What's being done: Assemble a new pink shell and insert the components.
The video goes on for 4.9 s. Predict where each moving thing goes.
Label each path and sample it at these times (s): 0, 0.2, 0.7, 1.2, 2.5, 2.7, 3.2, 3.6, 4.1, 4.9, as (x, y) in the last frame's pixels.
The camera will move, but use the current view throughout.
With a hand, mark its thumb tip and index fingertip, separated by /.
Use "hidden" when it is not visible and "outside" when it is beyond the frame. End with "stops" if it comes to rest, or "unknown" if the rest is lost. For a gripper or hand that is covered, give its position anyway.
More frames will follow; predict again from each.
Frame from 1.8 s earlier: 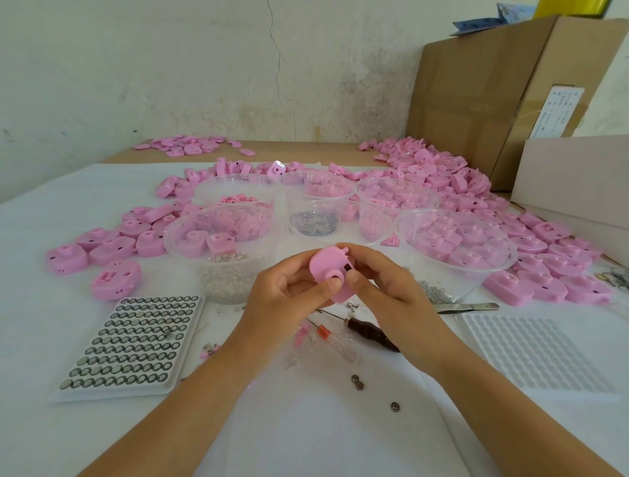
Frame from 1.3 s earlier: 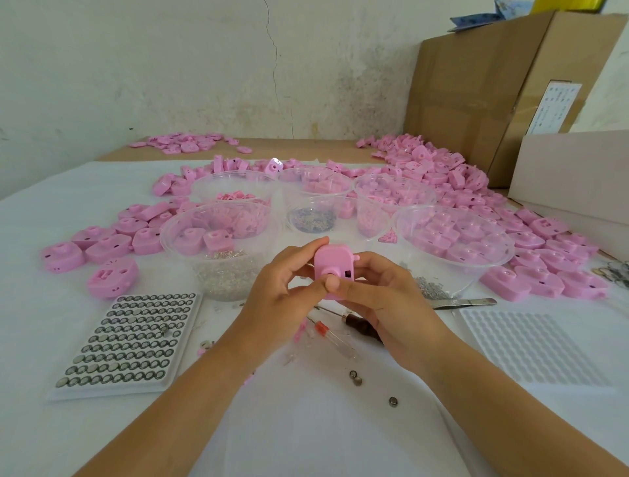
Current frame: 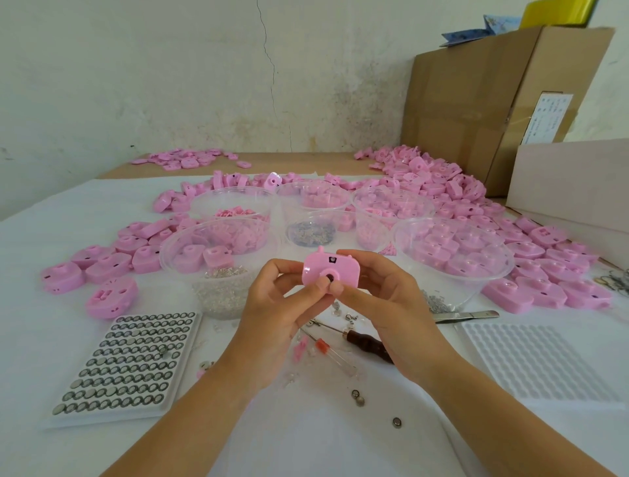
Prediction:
pink toy camera shell: (331, 270) (337, 268) (333, 275) (321, 277) (319, 291) (312, 289) (300, 294) (309, 298) (302, 279) (294, 274)
left hand: (326, 285)/(313, 270) (331, 281)/(318, 266) (341, 291)/(330, 263) (342, 286)/(317, 269) (330, 266)/(321, 271) (295, 240)/(315, 271) (330, 271)/(307, 293) (313, 264)/(316, 288) (314, 274)/(321, 254) (310, 272)/(317, 246)
right hand: (333, 288)/(330, 258) (339, 280)/(335, 248) (330, 282)/(330, 250) (328, 278)/(320, 245) (319, 319)/(317, 312) (337, 294)/(337, 297) (352, 277)/(345, 263) (358, 298)/(347, 294) (345, 302)/(339, 308) (279, 360)/(262, 353)

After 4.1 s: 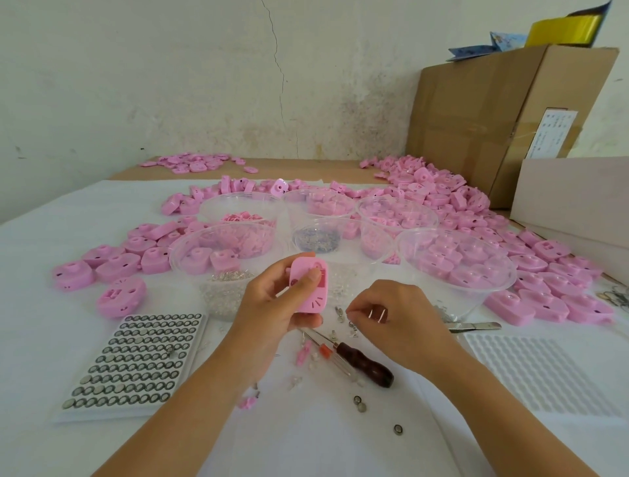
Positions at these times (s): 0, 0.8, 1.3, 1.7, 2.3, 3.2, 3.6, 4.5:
pink toy camera shell: (309, 284) (302, 279) (293, 316) (292, 314) (288, 317) (305, 326) (311, 337) (302, 308)
small metal contact: hidden hidden hidden (329, 298) (329, 289) (337, 309) hidden hidden
left hand: (321, 280)/(327, 261) (317, 277)/(325, 253) (307, 300)/(315, 306) (307, 295)/(315, 284) (319, 295)/(323, 287) (313, 277)/(317, 304) (304, 277)/(330, 315) (326, 313)/(326, 287)
right hand: (349, 309)/(343, 314) (283, 364)/(266, 356) (311, 340)/(286, 343) (333, 304)/(327, 292) (339, 307)/(339, 292) (344, 292)/(346, 294) (313, 324)/(311, 325) (353, 348)/(327, 353)

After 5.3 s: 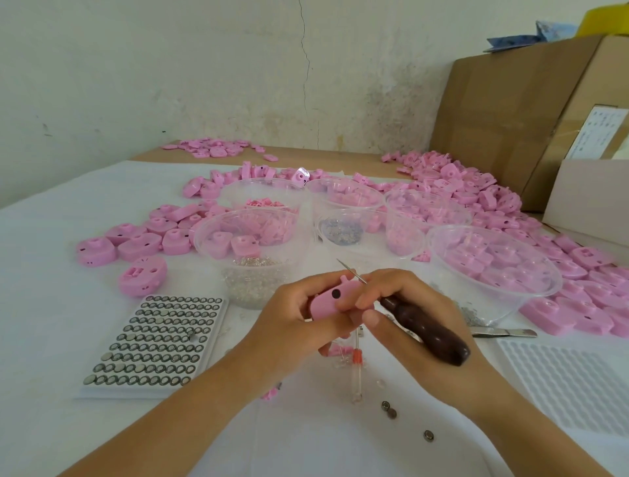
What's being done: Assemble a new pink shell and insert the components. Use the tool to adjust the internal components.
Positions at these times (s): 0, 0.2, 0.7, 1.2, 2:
pink toy camera shell: (336, 299) (338, 308) (346, 328) (344, 325) (335, 288)
awl with dark wooden handle: (421, 326) (421, 325) (416, 329) (420, 330) (455, 357)
left hand: (366, 321)/(373, 281) (374, 330)/(363, 297) (372, 357)/(365, 329) (381, 340)/(381, 325) (357, 306)/(357, 268)
right hand: (365, 308)/(358, 306) (362, 313)/(359, 312) (355, 327)/(361, 320) (360, 310)/(367, 312) (386, 299)/(377, 320)

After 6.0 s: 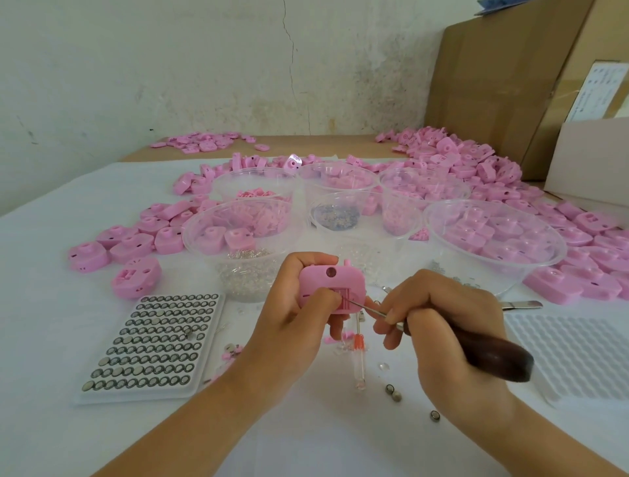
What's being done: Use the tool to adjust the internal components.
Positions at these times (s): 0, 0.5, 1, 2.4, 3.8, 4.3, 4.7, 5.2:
pink toy camera shell: (332, 288) (329, 285) (328, 287) (331, 293) (336, 314) (332, 320) stops
awl with dark wooden handle: (466, 346) (464, 342) (457, 347) (419, 307) (440, 283) (432, 291) stops
left hand: (333, 301)/(342, 269) (329, 296)/(337, 265) (329, 297)/(335, 263) (343, 288)/(354, 272) (337, 313)/(360, 293) (332, 321)/(362, 308) (340, 317)/(366, 310) (334, 324)/(364, 310)
right hand: (379, 305)/(383, 333) (384, 300)/(379, 341) (359, 329)/(354, 344) (359, 298)/(363, 290) (369, 287)/(398, 302) (363, 297)/(387, 312) (368, 293)/(396, 308) (366, 297)/(398, 311)

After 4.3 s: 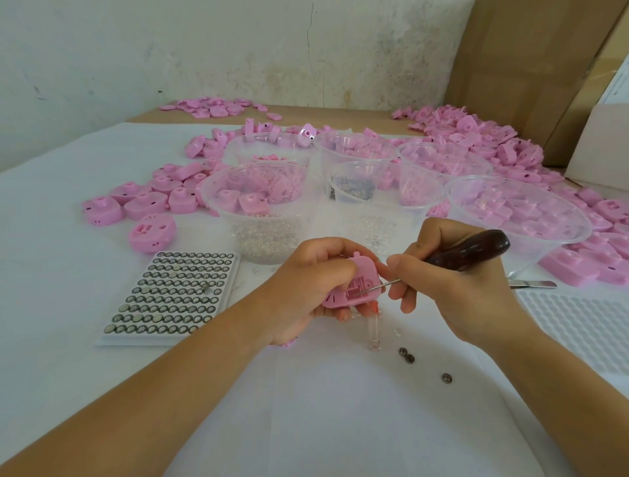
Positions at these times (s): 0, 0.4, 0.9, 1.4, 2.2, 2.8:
pink toy camera shell: (352, 282) (353, 283) (354, 284) (354, 283) (361, 287) (364, 309)
awl with dark wooden handle: (460, 256) (467, 253) (463, 254) (463, 253) (501, 219) (499, 301)
left hand: (351, 284)/(384, 272) (359, 281)/(386, 275) (353, 286)/(386, 274) (349, 288)/(378, 276) (380, 329)/(374, 271) (377, 341)/(382, 302)
right hand: (385, 261)/(412, 274) (391, 257)/(422, 271) (389, 261)/(421, 275) (388, 260)/(419, 273) (403, 240)/(425, 249) (428, 296)/(425, 313)

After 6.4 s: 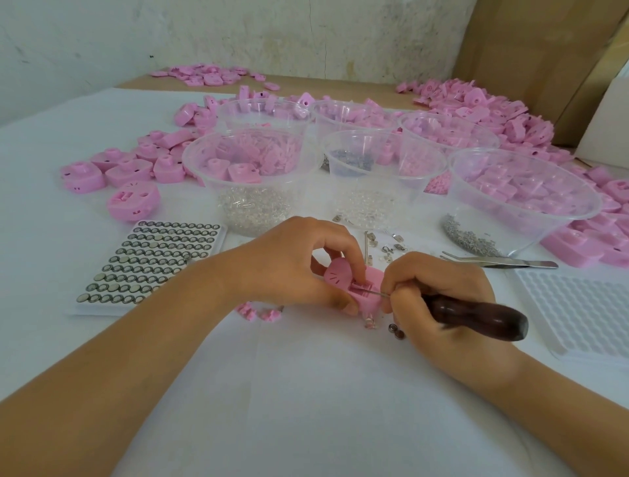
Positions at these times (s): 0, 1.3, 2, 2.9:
pink toy camera shell: (355, 285) (359, 281) (360, 278) (366, 275)
awl with dark wooden handle: (464, 314) (475, 251) (483, 271) (495, 295)
left hand: (364, 314)/(370, 284) (369, 305)/(365, 283) (377, 305)/(360, 283) (376, 297)/(360, 281)
right hand: (373, 293)/(374, 311) (401, 253)/(402, 275) (410, 263)/(409, 285) (423, 267)/(409, 282)

